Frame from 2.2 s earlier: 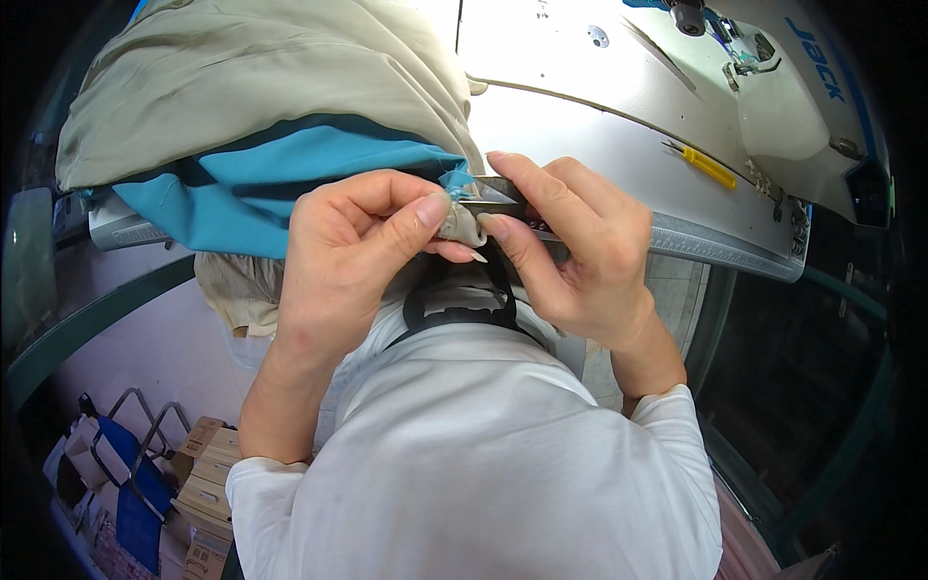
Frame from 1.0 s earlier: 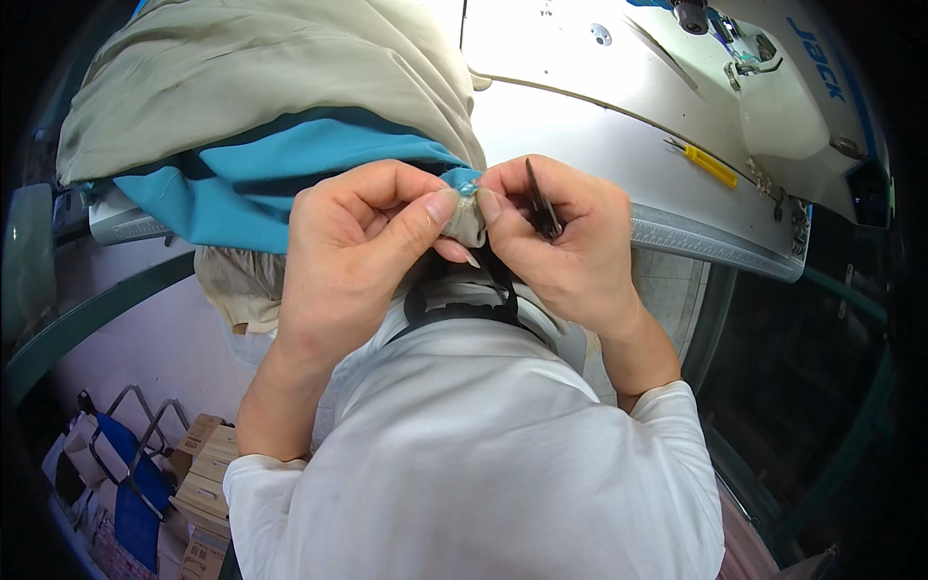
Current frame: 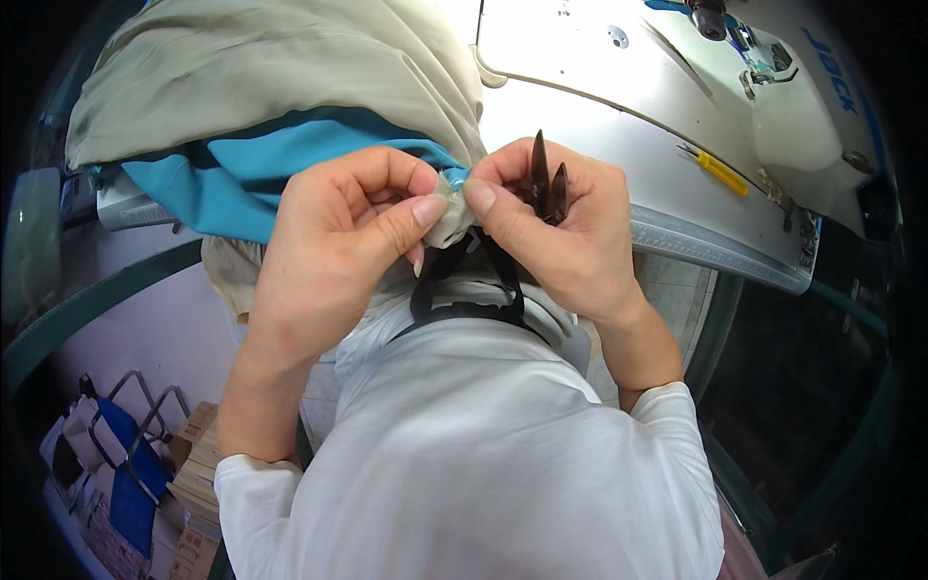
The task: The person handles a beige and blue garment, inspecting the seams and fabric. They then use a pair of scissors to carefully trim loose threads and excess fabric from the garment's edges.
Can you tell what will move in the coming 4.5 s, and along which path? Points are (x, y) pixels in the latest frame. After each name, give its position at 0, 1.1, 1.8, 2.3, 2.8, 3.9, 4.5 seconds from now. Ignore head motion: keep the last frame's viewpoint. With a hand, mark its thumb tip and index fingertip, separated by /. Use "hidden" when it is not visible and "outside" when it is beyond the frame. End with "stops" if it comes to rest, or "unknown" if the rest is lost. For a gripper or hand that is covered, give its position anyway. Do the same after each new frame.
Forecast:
beige and blue garment: (287, 107) (286, 109) (281, 111) (287, 109) (294, 109) (306, 86) (263, 81)
black thread snips: (548, 188) (538, 187) (564, 240) (545, 218) (562, 249) (513, 263) (570, 148)
left hand: (441, 198)/(441, 199) (439, 198)/(443, 199) (434, 199)/(444, 201) (428, 193)/(444, 200) (432, 188)/(449, 199) (453, 192)/(488, 194) (405, 148)/(420, 151)
right hand: (478, 196)/(484, 204) (477, 201)/(478, 205) (480, 221)/(494, 218) (472, 216)/(468, 220) (487, 231)/(502, 226) (480, 231)/(506, 219) (505, 140)/(505, 140)

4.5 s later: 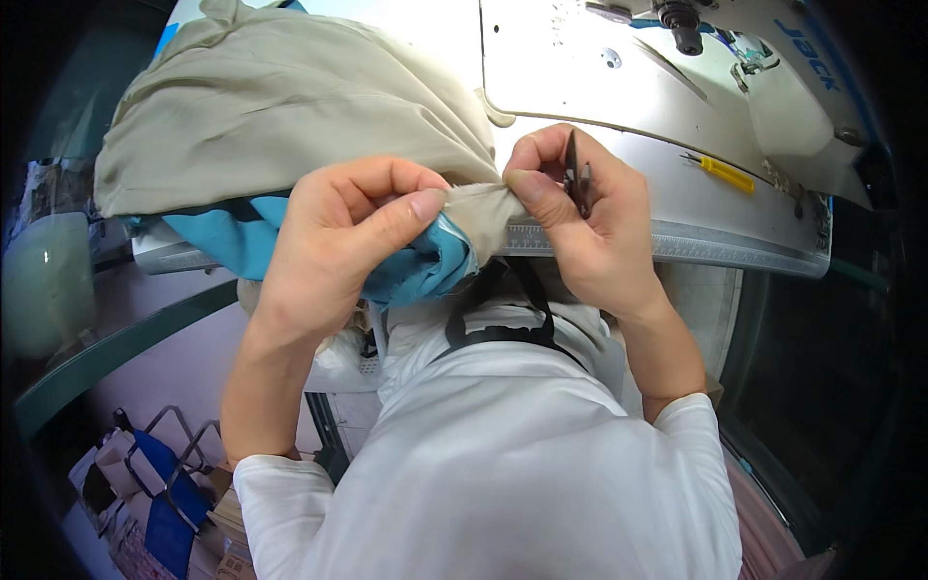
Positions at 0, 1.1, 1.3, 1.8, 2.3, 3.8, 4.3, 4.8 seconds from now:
beige and blue garment: (297, 142) (335, 126) (327, 126) (314, 131) (318, 134) (321, 135) (324, 135) (315, 139)
black thread snips: (577, 178) (615, 248) (644, 283) (586, 209) (579, 197) (559, 181) (590, 266) (567, 242)
left hand: (432, 196)/(445, 196) (470, 170)/(491, 190) (476, 167)/(497, 188) (488, 171)/(498, 183) (483, 203)/(486, 190) (483, 204)/(487, 202) (484, 201)/(487, 197) (490, 205)/(493, 204)
right hand: (519, 178)/(519, 178) (556, 208)/(562, 189) (556, 230)/(562, 213) (529, 200)/(535, 188) (524, 194)/(525, 188) (505, 190)/(514, 205) (543, 225)/(548, 213) (528, 207)/(526, 198)

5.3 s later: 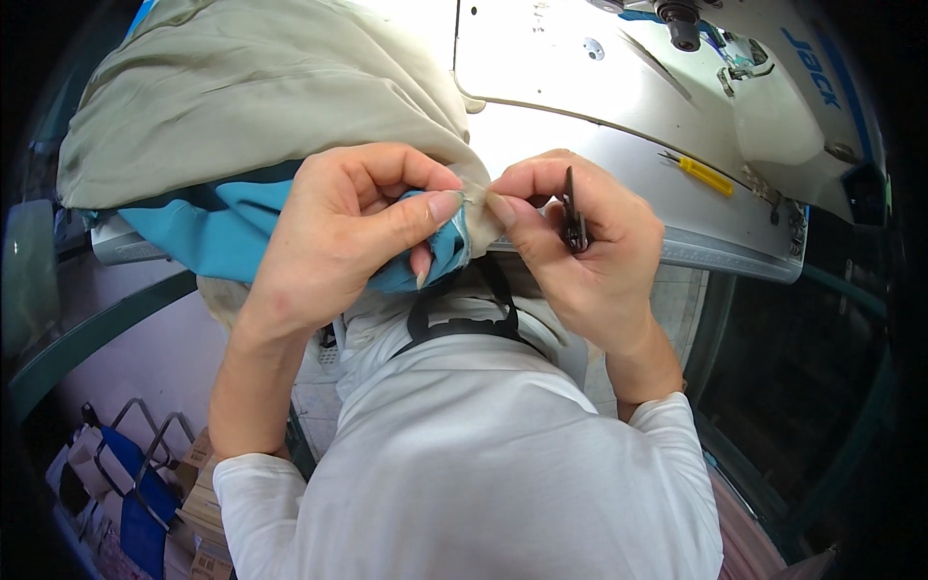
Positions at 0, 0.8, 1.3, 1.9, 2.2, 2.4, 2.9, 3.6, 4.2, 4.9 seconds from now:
black thread snips: (573, 217) (563, 228) (590, 221) (540, 173) (529, 173) (569, 227) (529, 261) (589, 217) (587, 205) (505, 205)
left hand: (454, 195)/(460, 196) (460, 193)/(461, 196) (457, 194)/(461, 196) (448, 203)/(455, 199) (434, 199)/(449, 197) (438, 204)/(451, 197) (453, 207)/(460, 206) (455, 206)/(464, 213) (462, 209)/(468, 211) (453, 201)/(465, 206)
right hand: (505, 214)/(506, 194) (501, 213)/(503, 193) (513, 202)/(526, 189) (481, 187)/(486, 207) (474, 194)/(475, 208) (499, 201)/(502, 187) (501, 213)/(505, 193) (518, 196)/(527, 181) (505, 217)/(526, 168) (514, 220)/(504, 166)

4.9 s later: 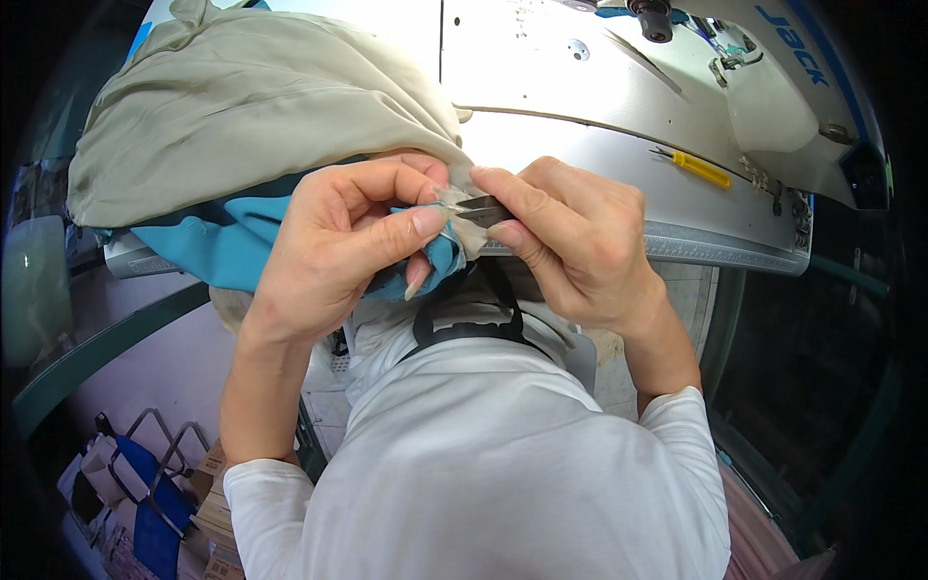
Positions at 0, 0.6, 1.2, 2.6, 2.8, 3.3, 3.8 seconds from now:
black thread snips: (490, 212) (564, 232) (610, 184) (589, 232) (578, 230) (571, 225) (569, 229)
left hand: (436, 210)/(451, 214) (451, 216)/(456, 217) (467, 232)/(460, 240) (465, 223)/(467, 224) (469, 225)/(469, 229) (475, 225)/(472, 225) (473, 226)/(473, 223)
right hand: (500, 225)/(486, 174) (479, 231)/(501, 203) (528, 185)/(553, 170) (517, 214)/(517, 202) (509, 210)/(504, 201) stops

